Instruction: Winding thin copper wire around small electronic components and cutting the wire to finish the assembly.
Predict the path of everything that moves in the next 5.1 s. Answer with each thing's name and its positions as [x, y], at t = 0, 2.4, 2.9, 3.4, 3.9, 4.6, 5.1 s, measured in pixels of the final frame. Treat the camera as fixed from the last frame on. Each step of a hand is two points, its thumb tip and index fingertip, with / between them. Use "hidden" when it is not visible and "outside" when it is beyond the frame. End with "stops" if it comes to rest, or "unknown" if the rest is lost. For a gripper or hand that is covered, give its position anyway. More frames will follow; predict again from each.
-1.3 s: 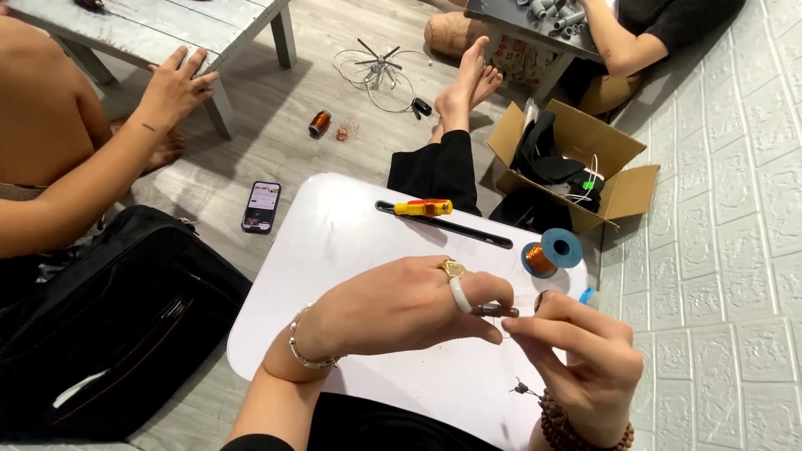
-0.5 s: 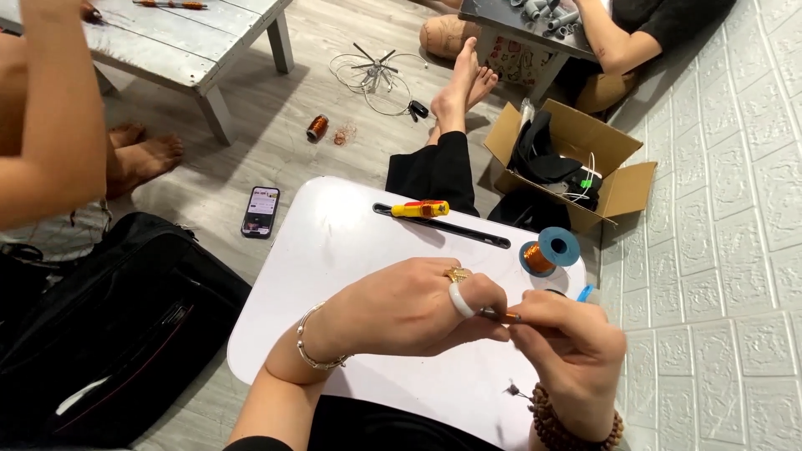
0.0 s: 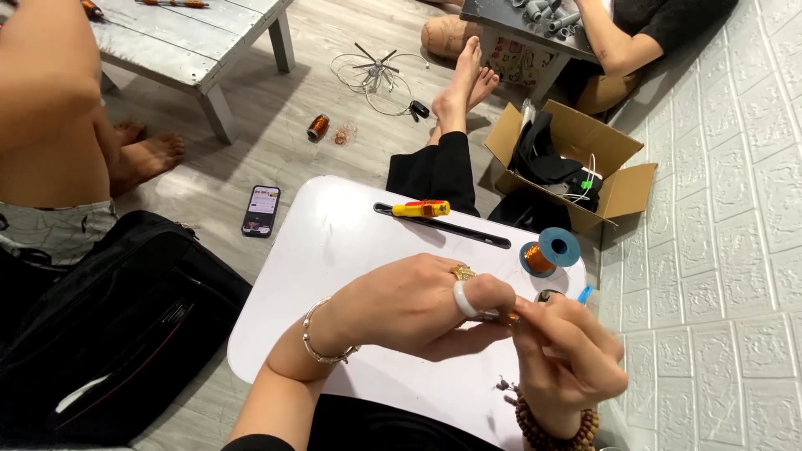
small metal rod with copper coil: [501, 317] hidden [528, 278] [527, 267] [520, 273] [525, 283] [510, 285]
left hand: [499, 328]/[502, 302] [515, 273]/[525, 262] [516, 290]/[535, 282] [513, 288]/[537, 255] [502, 289]/[536, 272] [504, 296]/[523, 277] [492, 304]/[514, 281]

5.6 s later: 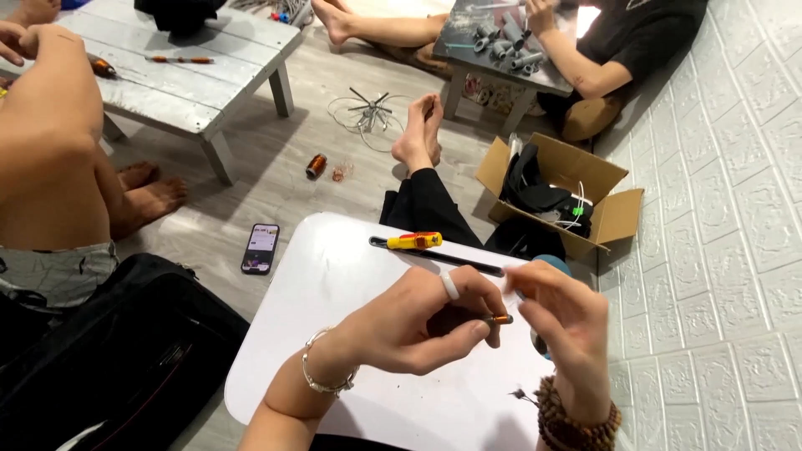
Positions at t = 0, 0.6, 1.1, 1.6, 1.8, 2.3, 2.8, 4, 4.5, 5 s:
small metal rod with copper coil: [496, 321] [502, 326] [494, 310] [489, 304] [485, 293] [485, 311] [489, 311] [493, 288] [495, 296] [504, 334]
thin copper wire strand: [506, 303] [508, 314] [507, 323] [512, 316] [514, 313] [517, 309] [525, 306] [509, 311] [503, 321] [478, 264]
left hand: [479, 335]/[498, 317] [488, 344]/[494, 315] [481, 327]/[496, 306] [478, 324]/[465, 315] [475, 310]/[484, 292] [475, 326]/[479, 307] [477, 328]/[493, 303] [486, 308]/[496, 283] [488, 317]/[492, 290] [480, 337]/[492, 330]
right hand: [520, 308]/[511, 271] [509, 311]/[508, 308] [516, 332]/[513, 321] [527, 322]/[530, 317] [538, 319]/[538, 314] [554, 313]/[555, 312] [560, 284]/[555, 280] [517, 334]/[513, 328] [504, 342]/[506, 343] [514, 346]/[519, 345]

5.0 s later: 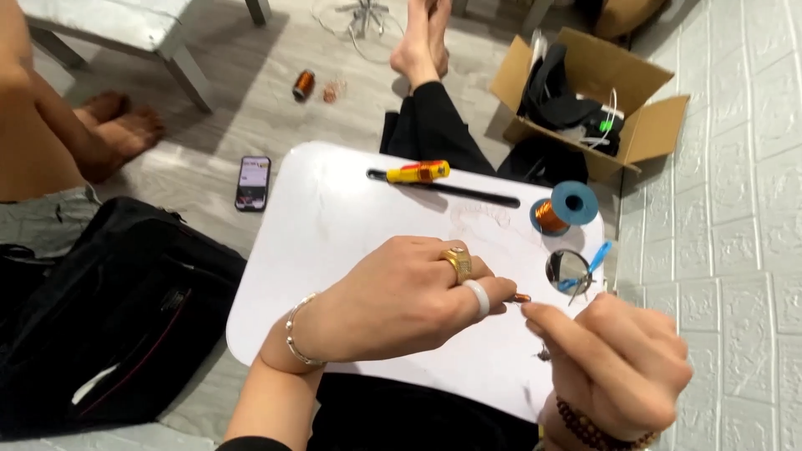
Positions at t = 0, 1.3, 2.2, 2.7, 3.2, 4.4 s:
small metal rod with copper coil: [518, 298] [517, 335] [497, 262] [517, 318] [508, 335] [486, 261]
thin copper wire strand: [489, 218] [484, 246] [510, 277] [464, 240] [449, 242] [480, 294]
left hand: [490, 302]/[504, 294] [491, 346]/[487, 330] [482, 276]/[478, 260] [479, 321]/[480, 313] [475, 343]/[491, 329] [472, 276]/[474, 258]
right hand: [528, 309]/[533, 308] [540, 281]/[541, 275] [503, 289]/[507, 286] [517, 296]/[527, 291] [505, 303]/[509, 295] [483, 302]/[486, 305]

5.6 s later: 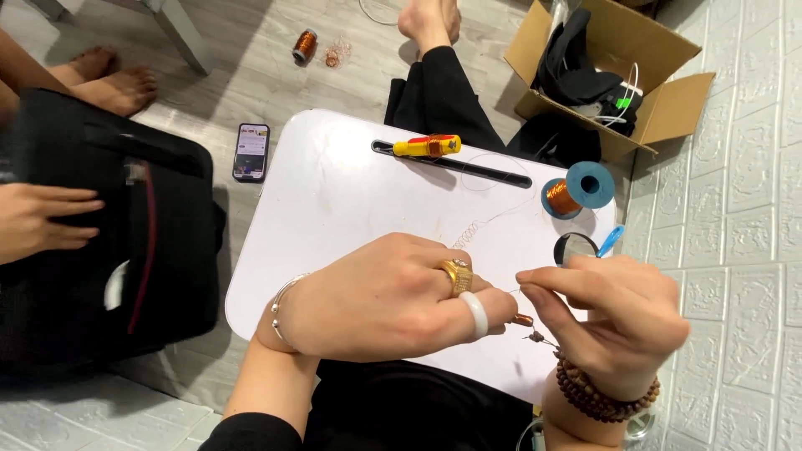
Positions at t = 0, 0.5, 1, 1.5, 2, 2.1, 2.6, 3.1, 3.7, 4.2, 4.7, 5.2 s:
small metal rod with copper coil: [520, 319] [524, 311] [508, 259] [512, 255] [513, 317] [515, 323] [523, 341] [521, 322] [518, 259] [503, 307] [514, 312] [505, 314]
thin copper wire strand: [471, 233] [488, 250] [504, 267] [498, 287] [485, 255] [487, 258] [486, 256] [485, 256] [504, 300] [532, 286] [531, 290] [485, 243]
left hand: [490, 323]/[496, 311] [496, 314]/[514, 300] [494, 278]/[501, 254] [498, 268]/[487, 252] [486, 316]/[489, 311] [491, 325]/[485, 318] [496, 345]/[498, 333] [503, 332]/[510, 314] [501, 276]/[507, 257] [487, 317]/[497, 294] [493, 325]/[501, 307] [482, 321]/[491, 291]
right hand: [523, 289]/[529, 279] [525, 285]/[518, 278] [509, 266]/[513, 276] [511, 280]/[514, 282] [515, 302]/[526, 302] [517, 306]/[526, 303] [521, 314]/[524, 307] [520, 302]/[520, 290] [521, 289]/[529, 291] [556, 265]/[565, 257] [554, 272]/[567, 268] [524, 247]/[527, 242]

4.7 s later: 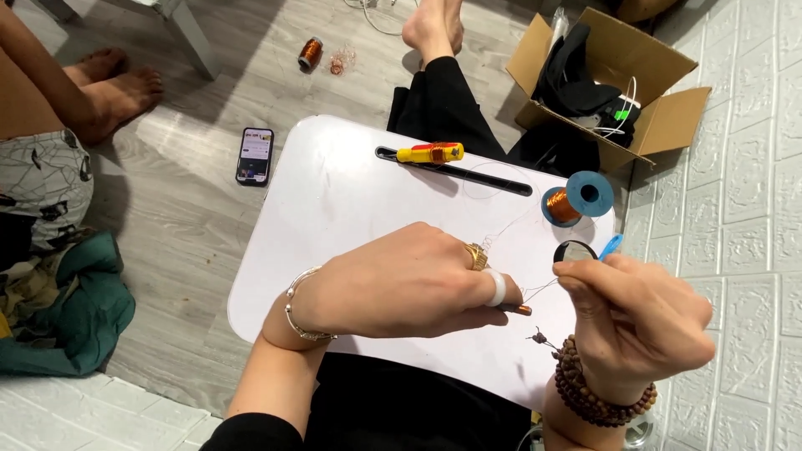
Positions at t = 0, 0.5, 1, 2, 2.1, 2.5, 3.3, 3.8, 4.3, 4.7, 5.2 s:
small metal rod with copper coil: [518, 309] [508, 310] [514, 310] [516, 250] [522, 240] [515, 224] [542, 244] [532, 281] [525, 293] [523, 301] [514, 304]
thin copper wire strand: [534, 288] [489, 242] [486, 245] [483, 309] [485, 295] [482, 320] [472, 302] [495, 308] [529, 275] [533, 284] [517, 282]
left hand: [496, 321]/[504, 305] [486, 318]/[495, 288] [490, 318]/[501, 305] [501, 274]/[513, 247] [504, 263]/[517, 242] [511, 249]/[513, 231] [527, 267]/[544, 236] [506, 302]/[541, 282] [500, 308]/[539, 267] [501, 314]/[540, 275] [492, 317]/[531, 275]
right hand: [557, 271]/[570, 267] [527, 246]/[530, 241] [513, 270]/[509, 271] [516, 277]/[519, 271] [531, 277]/[530, 263] [533, 285]/[513, 288] [555, 244]/[547, 232] [533, 260]/[528, 251] [544, 255]/[543, 260] [548, 259]/[548, 267] [523, 259]/[519, 259]

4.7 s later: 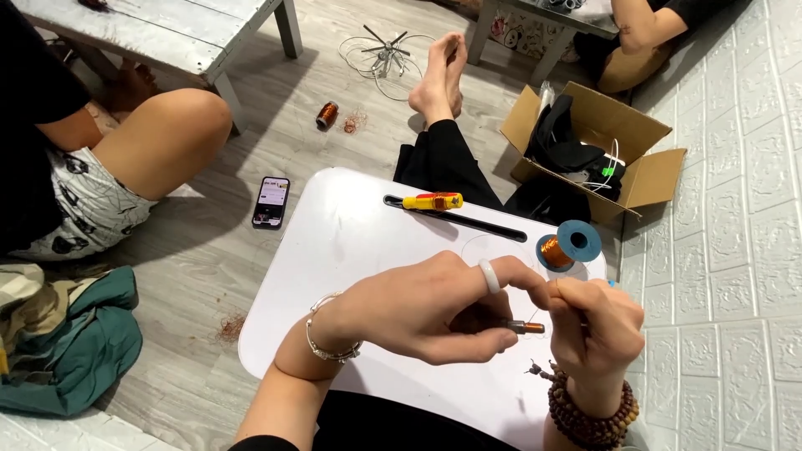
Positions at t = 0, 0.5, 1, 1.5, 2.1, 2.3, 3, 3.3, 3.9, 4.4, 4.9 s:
small metal rod with copper coil: [524, 327] [516, 330] [502, 291] [520, 275] [520, 279] [514, 270] [520, 323] [523, 344] [523, 306] [506, 247] [530, 262]
thin copper wire strand: [533, 314] [518, 313] [498, 333] [512, 288] [519, 290] [519, 295] [529, 308] [512, 300] [514, 319] [503, 309] [521, 283]
left hand: [505, 339]/[539, 303] [496, 342]/[530, 303] [487, 312]/[509, 271] [503, 289]/[507, 274] [503, 285]/[501, 276] [502, 278]/[494, 268] [494, 320]/[482, 322] [503, 344]/[496, 333] [510, 319]/[528, 297] [498, 272]/[511, 241] [512, 278]/[525, 260]
right hand: [546, 291]/[546, 298] [523, 291]/[519, 291] [513, 304]/[513, 301] [523, 293]/[525, 293] [533, 302]/[529, 295] [531, 322]/[523, 322] [517, 347]/[522, 331] [530, 335]/[527, 318] [529, 311]/[532, 299] [526, 302]/[523, 290] [521, 306]/[518, 300]

